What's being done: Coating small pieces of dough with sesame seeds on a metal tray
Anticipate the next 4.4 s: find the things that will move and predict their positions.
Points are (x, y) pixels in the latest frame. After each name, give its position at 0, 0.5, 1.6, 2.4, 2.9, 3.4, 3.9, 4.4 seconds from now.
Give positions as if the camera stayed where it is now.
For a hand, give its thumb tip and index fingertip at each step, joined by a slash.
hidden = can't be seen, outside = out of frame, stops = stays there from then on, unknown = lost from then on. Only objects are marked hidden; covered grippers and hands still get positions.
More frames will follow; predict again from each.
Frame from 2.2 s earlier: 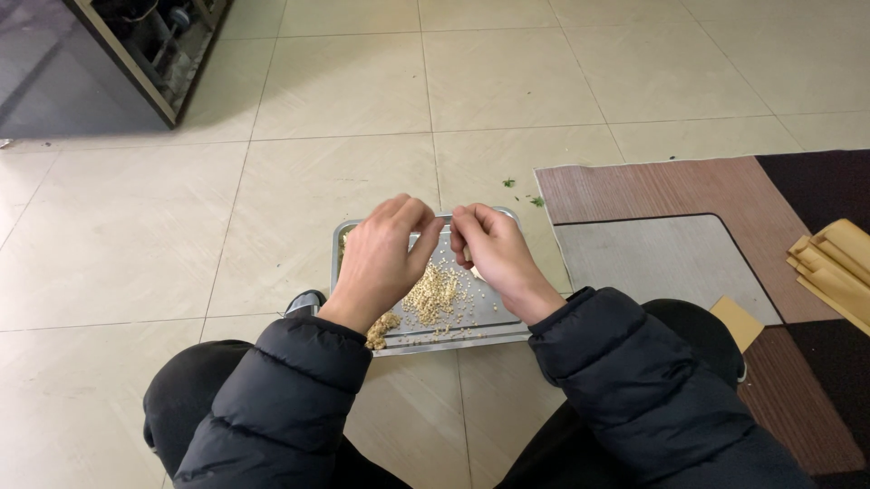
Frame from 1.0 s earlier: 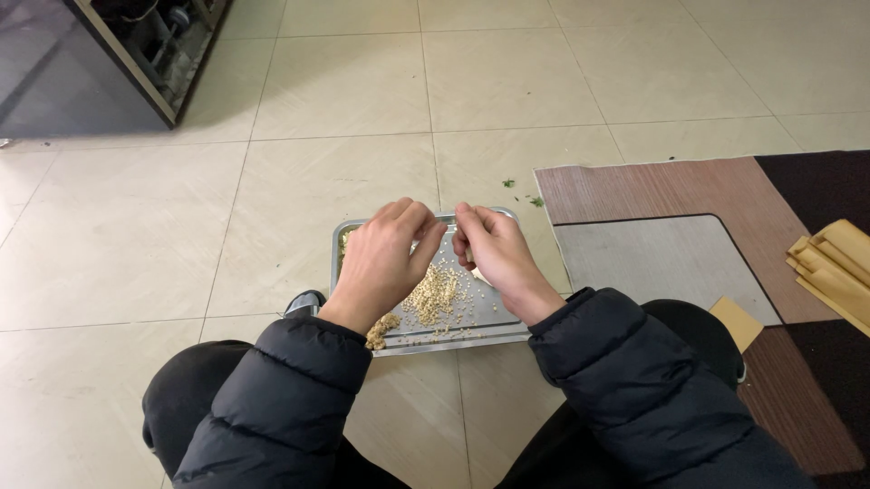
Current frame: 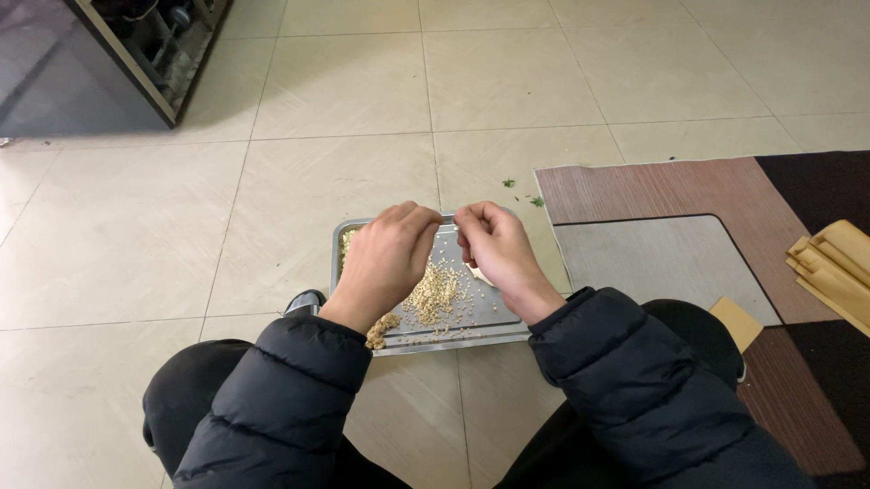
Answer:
right hand: (457, 213)/(455, 229) (450, 218)/(446, 233) (464, 205)/(456, 233) (465, 209)/(459, 228) (452, 220)/(446, 233) (452, 227)/(446, 245) (454, 216)/(451, 230) (457, 212)/(453, 228)

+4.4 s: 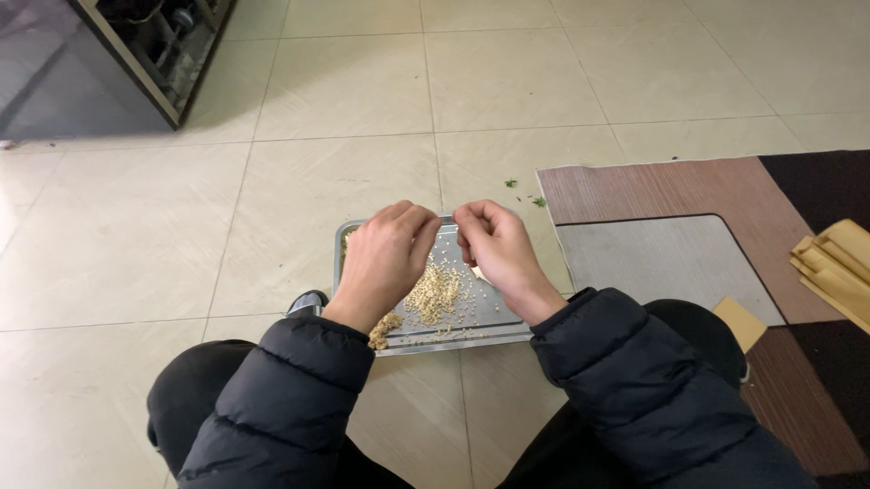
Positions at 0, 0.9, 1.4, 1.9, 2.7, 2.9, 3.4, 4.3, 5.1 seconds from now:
left hand: (435, 222)/(429, 232) (438, 224)/(444, 218) (438, 226)/(440, 228) (438, 218)/(421, 234) (442, 222)/(432, 234) (444, 225)/(425, 245) (447, 228)/(450, 213) (443, 229)/(441, 228) (441, 230)/(423, 248)
right hand: (458, 212)/(453, 228) (452, 221)/(448, 231) (450, 223)/(447, 233) (455, 211)/(454, 240) (467, 210)/(457, 223) (474, 203)/(466, 232) (457, 219)/(451, 232) (454, 222)/(443, 239) (474, 227)/(467, 199)

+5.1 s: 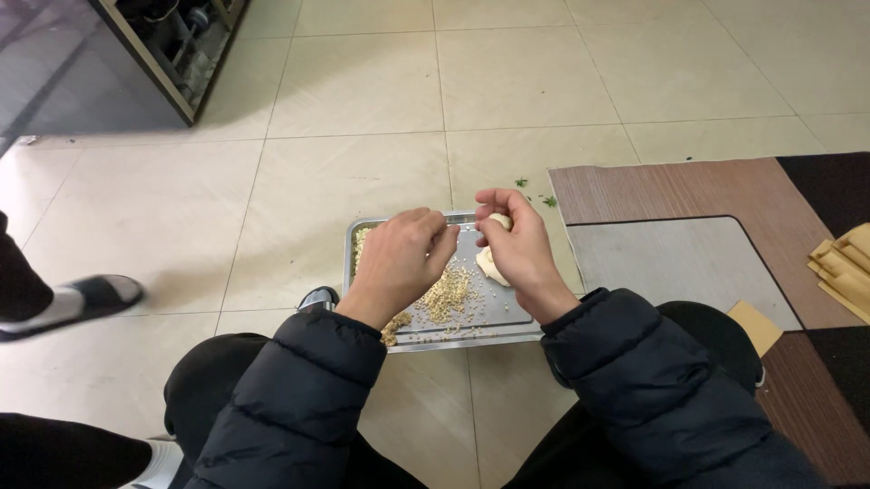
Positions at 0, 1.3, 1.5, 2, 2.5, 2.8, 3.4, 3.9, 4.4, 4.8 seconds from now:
small piece of white dough: (499, 221) (471, 228) (469, 229) (466, 228) (465, 224) (465, 219) hidden hidden hidden hidden
left hand: (452, 230)/(434, 247) (456, 234)/(464, 226) (457, 236)/(460, 228) (458, 227)/(466, 220) (455, 228)/(454, 231) (450, 220)/(448, 222) (443, 192)/(433, 217) (439, 187)/(437, 186) (425, 197)/(422, 195) (432, 198)/(424, 203)
right hand: (485, 227)/(478, 198) (469, 238)/(471, 196) (472, 235)/(470, 196) (468, 215)/(451, 208) (472, 227)/(455, 213) (479, 223)/(462, 206) (515, 191)/(504, 209) (497, 184)/(490, 195) (464, 176)/(461, 189) (468, 168)/(457, 185)

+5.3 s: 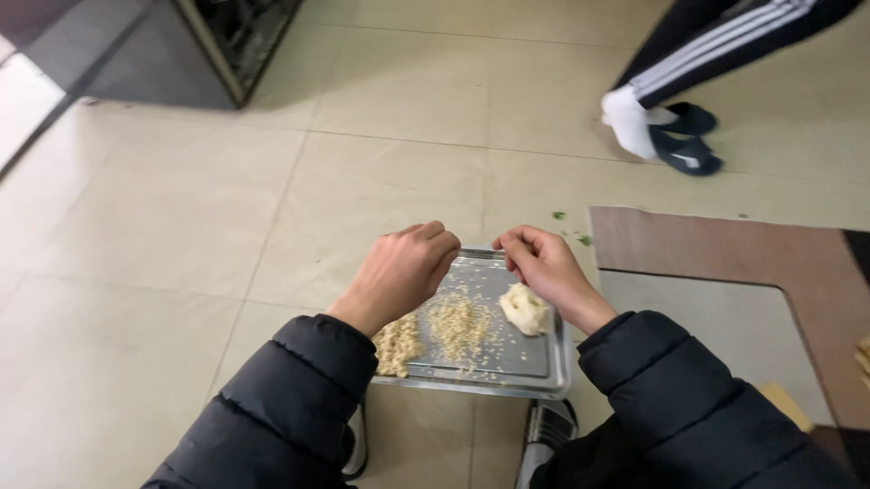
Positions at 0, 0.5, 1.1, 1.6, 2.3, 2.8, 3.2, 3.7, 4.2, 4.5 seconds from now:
small piece of white dough: hidden (470, 245) (465, 247) (460, 250) (474, 259) (503, 253) (525, 247) (552, 241) (540, 243) hidden
left hand: (451, 252)/(440, 259) (455, 252)/(452, 254) (450, 255)/(443, 261) (450, 252)/(450, 251) (465, 265)/(456, 268) (477, 272)/(468, 277) (470, 273)/(460, 276) (464, 271)/(448, 276) (459, 262)/(447, 267) (469, 269)/(451, 271)
right hand: (506, 238)/(496, 251) (478, 248)/(470, 262) (464, 251)/(456, 270) (467, 245)/(461, 262) (482, 258)/(474, 272) (511, 238)/(502, 261) (529, 240)/(521, 251) (556, 238)/(540, 263) (548, 239)/(532, 257) (533, 236)/(521, 256)

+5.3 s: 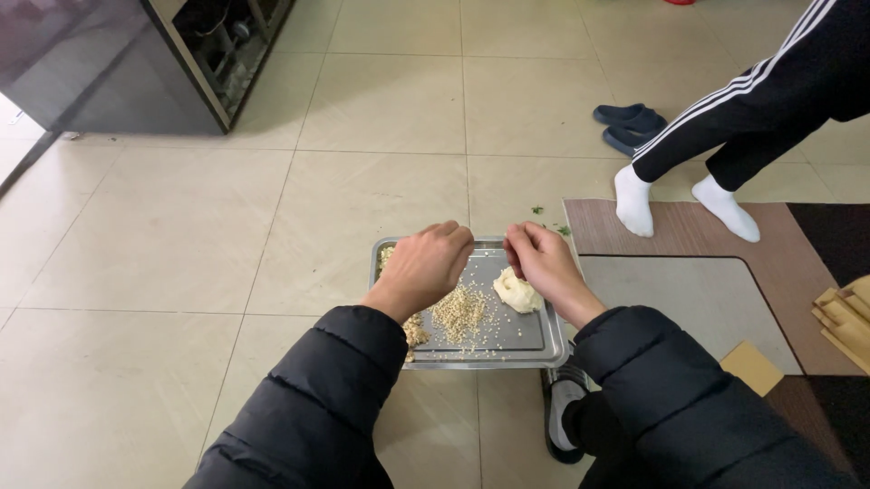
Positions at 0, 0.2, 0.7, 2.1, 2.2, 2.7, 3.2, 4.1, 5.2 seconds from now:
right hand: (512, 230)/(504, 252) (502, 238)/(502, 248) (489, 246)/(485, 255) (501, 239)/(490, 250) (504, 236)/(494, 252) (499, 233)/(498, 260) (492, 245)/(485, 258) (492, 250)/(483, 266) (503, 231)/(495, 253)

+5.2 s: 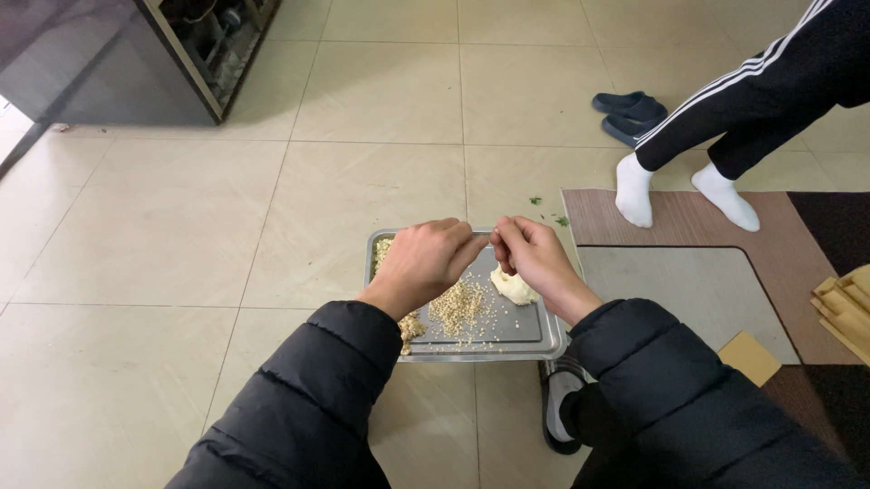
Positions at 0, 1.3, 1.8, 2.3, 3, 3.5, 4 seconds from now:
left hand: (478, 243)/(457, 252) (471, 242)/(469, 239) (471, 241)/(465, 240) (469, 233)/(457, 243) (469, 240)/(446, 252) (471, 243)/(467, 236) (471, 242)/(466, 244)
right hand: (500, 223)/(492, 245) (479, 239)/(475, 251) (492, 243)/(482, 252) (495, 226)/(490, 239) (501, 221)/(498, 246) (490, 235)/(484, 245) (485, 241)/(480, 249)

